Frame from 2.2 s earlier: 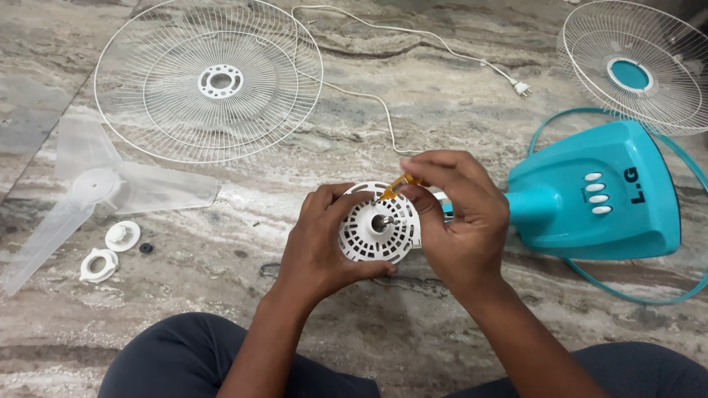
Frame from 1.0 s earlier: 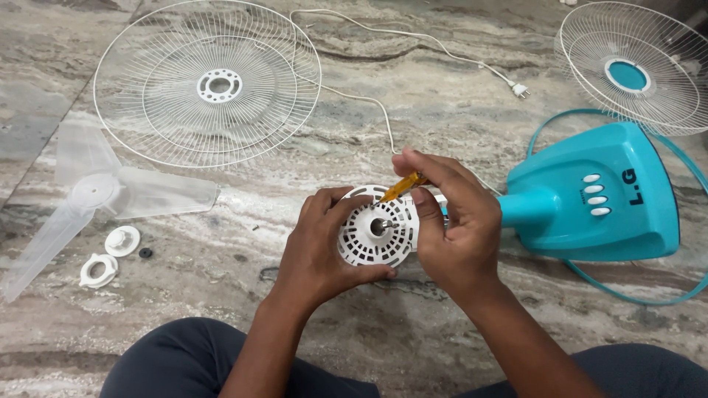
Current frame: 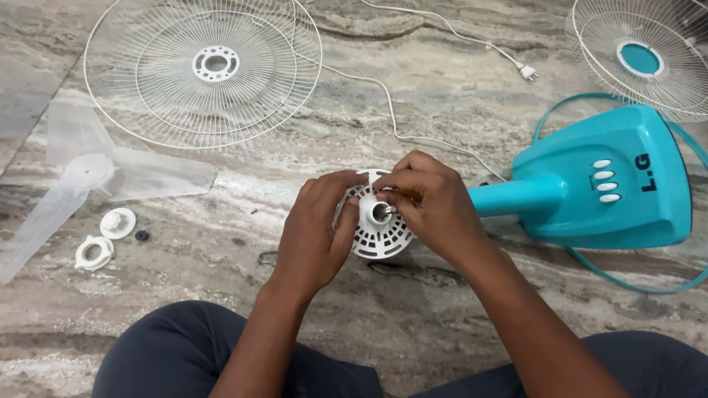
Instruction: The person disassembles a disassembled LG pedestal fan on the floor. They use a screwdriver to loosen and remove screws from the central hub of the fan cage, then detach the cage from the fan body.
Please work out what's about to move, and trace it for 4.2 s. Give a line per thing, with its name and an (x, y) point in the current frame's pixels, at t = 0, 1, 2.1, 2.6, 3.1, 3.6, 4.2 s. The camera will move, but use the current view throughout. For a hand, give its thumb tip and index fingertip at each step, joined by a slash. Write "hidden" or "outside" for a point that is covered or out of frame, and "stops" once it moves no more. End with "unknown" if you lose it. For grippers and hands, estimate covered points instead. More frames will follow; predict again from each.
left hand: (355, 201)/(361, 178) (355, 201)/(361, 179) (357, 187)/(352, 181) (307, 188)/(301, 180) (252, 219)/(247, 215) stops
right hand: (380, 199)/(380, 184) (383, 187)/(384, 185) (386, 165)/(386, 158) (348, 234)/(351, 218) (353, 235)/(352, 214) (353, 228)/(352, 207) (351, 226)/(351, 209)

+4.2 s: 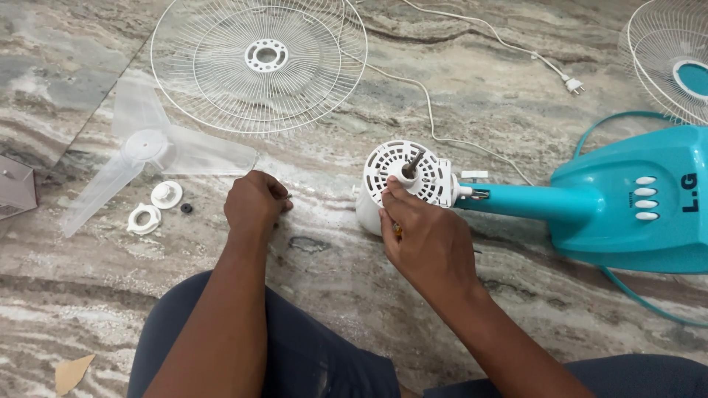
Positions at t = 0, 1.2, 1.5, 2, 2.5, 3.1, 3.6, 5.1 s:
amber-handled screwdriver: (396, 230) (395, 230) (394, 230) (439, 191) (501, 155) (452, 162) (442, 169) (453, 172)
left hand: (286, 203)/(281, 197) (278, 194)/(281, 190) (299, 155)/(296, 156) (399, 188)/(392, 145) (421, 215)/(399, 175) (419, 225)/(402, 181) (420, 226)/(403, 181) (429, 233)/(399, 192)
right hand: (384, 213)/(385, 197) (384, 214)/(385, 199) (386, 216)/(386, 200) (407, 189)/(414, 174) (500, 145)/(514, 131) (439, 165)/(453, 152) (413, 178)/(440, 159) (433, 178)/(450, 149)

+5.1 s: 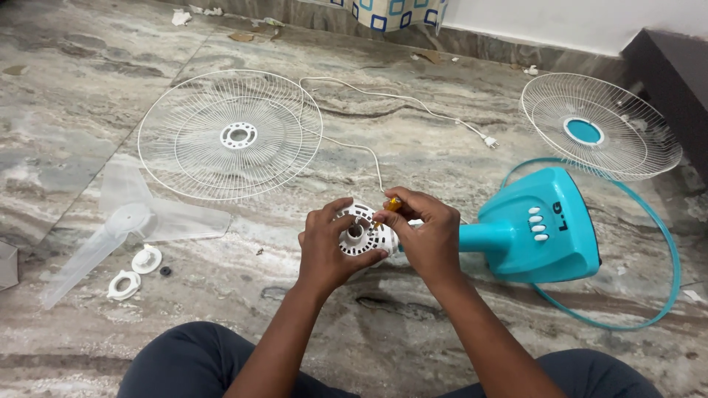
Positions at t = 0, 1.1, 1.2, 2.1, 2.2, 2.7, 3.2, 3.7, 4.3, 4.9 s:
right hand: (377, 214)/(387, 192) (371, 216)/(385, 194) (371, 217)/(386, 195) (365, 218)/(380, 197) (364, 220)/(379, 199) (361, 222)/(376, 201) (366, 220)/(380, 196) (366, 217)/(383, 197) (367, 216)/(382, 194) (370, 218)/(377, 203)

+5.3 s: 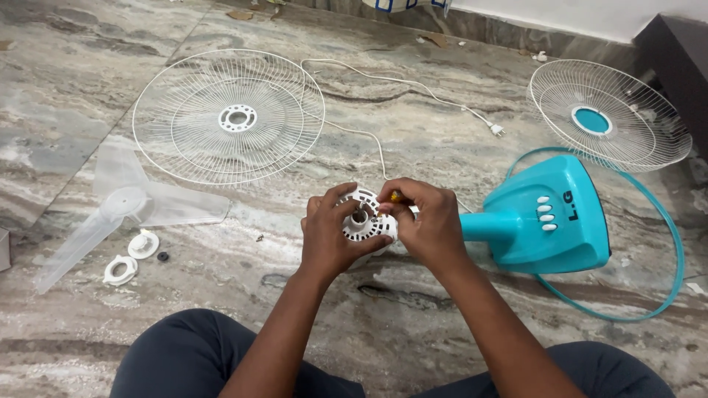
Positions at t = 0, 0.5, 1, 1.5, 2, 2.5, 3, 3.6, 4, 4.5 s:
right hand: (385, 204)/(383, 197) (376, 205)/(375, 181) (384, 199)/(397, 182) (373, 205)/(381, 181) (386, 196)/(384, 174) (378, 199)/(381, 175) (402, 192)/(385, 172) (388, 196)/(381, 178) (399, 196)/(375, 179) (388, 197)/(384, 179)

